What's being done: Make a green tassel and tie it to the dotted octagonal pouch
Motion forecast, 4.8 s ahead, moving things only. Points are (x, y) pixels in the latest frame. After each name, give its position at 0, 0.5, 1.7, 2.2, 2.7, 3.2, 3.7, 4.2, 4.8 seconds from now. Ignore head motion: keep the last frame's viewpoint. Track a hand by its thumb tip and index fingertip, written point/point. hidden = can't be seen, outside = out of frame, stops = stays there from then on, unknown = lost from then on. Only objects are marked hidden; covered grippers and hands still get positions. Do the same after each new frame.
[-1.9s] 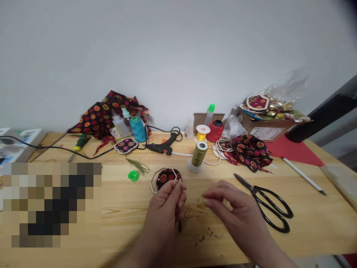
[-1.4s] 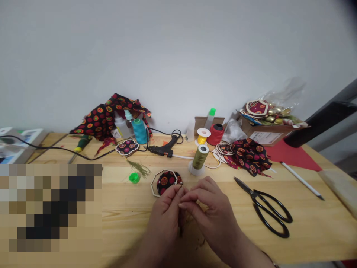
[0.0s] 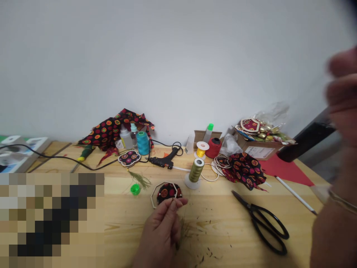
green thread tassel: (181, 231) (181, 230) (190, 219) (190, 223) (190, 225) (190, 226) (190, 227) (195, 229) (196, 231)
left hand: (181, 197)/(185, 202) (184, 198)/(190, 203) (193, 208)/(196, 208) (195, 208)/(199, 205) (195, 210)/(199, 206) (194, 204)/(197, 199) (195, 209)/(196, 200) (198, 216)/(186, 192) (201, 216)/(192, 192)

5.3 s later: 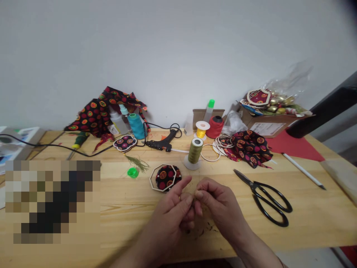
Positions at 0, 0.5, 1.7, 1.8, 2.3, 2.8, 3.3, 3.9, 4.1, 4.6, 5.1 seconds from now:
green thread tassel: (192, 206) (192, 205) (192, 208) (191, 208) (192, 212) (193, 212) (193, 214) (190, 212) (189, 212) (189, 221) (193, 220)
left hand: (197, 192)/(191, 177) (194, 193)/(188, 178) (185, 183)/(192, 180) (185, 185)/(190, 178) (192, 196)/(189, 177) (193, 201)/(188, 175) (193, 199)/(188, 175) (193, 193)/(190, 179) (193, 193)/(188, 178) (193, 196)/(185, 176) (190, 200)/(185, 174)
right hand: (195, 191)/(200, 202) (195, 191)/(202, 205) (196, 190)/(202, 201) (196, 191)/(201, 201) (196, 193)/(201, 203) (194, 196)/(201, 209) (193, 196)/(200, 204) (195, 188)/(200, 200) (194, 192)/(200, 202) (192, 195)/(200, 206) (190, 199)/(196, 209)

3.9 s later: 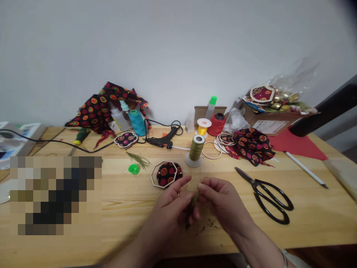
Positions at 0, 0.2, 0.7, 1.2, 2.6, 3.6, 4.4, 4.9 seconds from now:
green thread tassel: (191, 208) (190, 209) (190, 217) (194, 216) (195, 210) (194, 211) stops
left hand: (195, 190)/(191, 176) (194, 189)/(189, 174) (194, 192)/(186, 172) (191, 196)/(186, 171) (198, 194)/(205, 190) (196, 190)/(195, 194) (193, 195)/(196, 203) (192, 195)/(197, 204)
right hand: (196, 185)/(201, 196) (195, 188)/(202, 198) (193, 192)/(201, 202) (192, 195)/(197, 205) (194, 186)/(198, 196) (193, 190)/(196, 197) (192, 190)/(195, 199) (193, 191)/(194, 196)

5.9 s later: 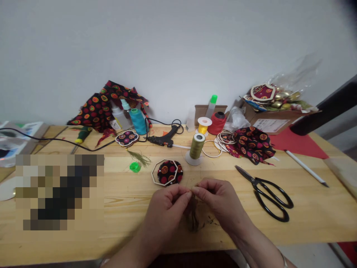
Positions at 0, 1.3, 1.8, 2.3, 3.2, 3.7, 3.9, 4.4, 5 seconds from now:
green thread tassel: (194, 211) (189, 210) (187, 211) (189, 207) (193, 194) (190, 195) (189, 194) (195, 194) (189, 194)
left hand: (193, 192)/(195, 202) (194, 189)/(195, 198) (193, 191)/(194, 200) (196, 188)/(199, 192) (193, 192)/(202, 198) (193, 191)/(193, 207) (191, 190)/(189, 207) (194, 192)/(189, 213) (190, 193)/(194, 207)
right hand: (191, 189)/(193, 195) (187, 186)/(193, 196) (188, 188)/(192, 197) (189, 185)/(194, 194) (191, 185)/(195, 195) (191, 182)/(191, 192) (199, 179)/(189, 180) (198, 188)/(194, 180) (197, 187)/(192, 189)

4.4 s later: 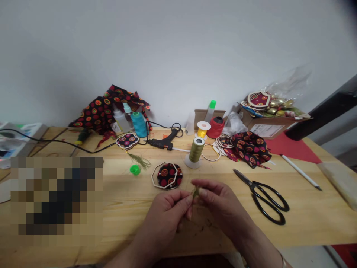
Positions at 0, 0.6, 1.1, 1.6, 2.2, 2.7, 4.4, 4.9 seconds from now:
green thread tassel: (195, 196) (189, 196) (193, 197) (192, 195) (191, 197) (192, 199) (188, 201) (186, 214)
left hand: (194, 195)/(189, 215) (190, 195)/(194, 209) (191, 197)/(196, 209) (191, 192)/(193, 207) (192, 194)/(190, 214) (195, 193)/(195, 212) (200, 209)/(201, 223) (193, 197)/(194, 204)
right hand: (198, 191)/(194, 182) (197, 190)/(192, 191) (198, 187)/(196, 196) (207, 179)/(204, 180) (190, 199)/(188, 189) (192, 191)/(197, 197) (191, 267)/outside outside

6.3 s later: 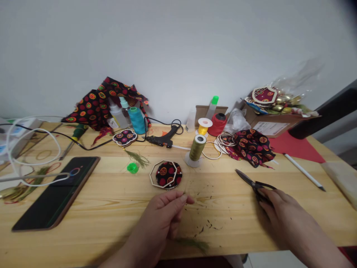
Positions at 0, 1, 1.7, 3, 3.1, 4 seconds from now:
green thread tassel: (189, 241) (189, 241) (190, 243) (185, 231) (186, 232) (189, 234)
black scissors: (261, 191) (229, 228) (221, 226) (249, 200) (253, 196) (249, 192)
left hand: (189, 194)/(193, 203) (190, 198)/(196, 207) (195, 207)/(208, 204) (182, 180)/(180, 189) (183, 181)/(182, 189) (193, 184)/(191, 191)
right hand: (263, 198)/(259, 189) (244, 256)/(224, 237) (230, 250)/(216, 245) (245, 208)/(251, 213) (248, 198)/(253, 205) (191, 204)/(184, 208)

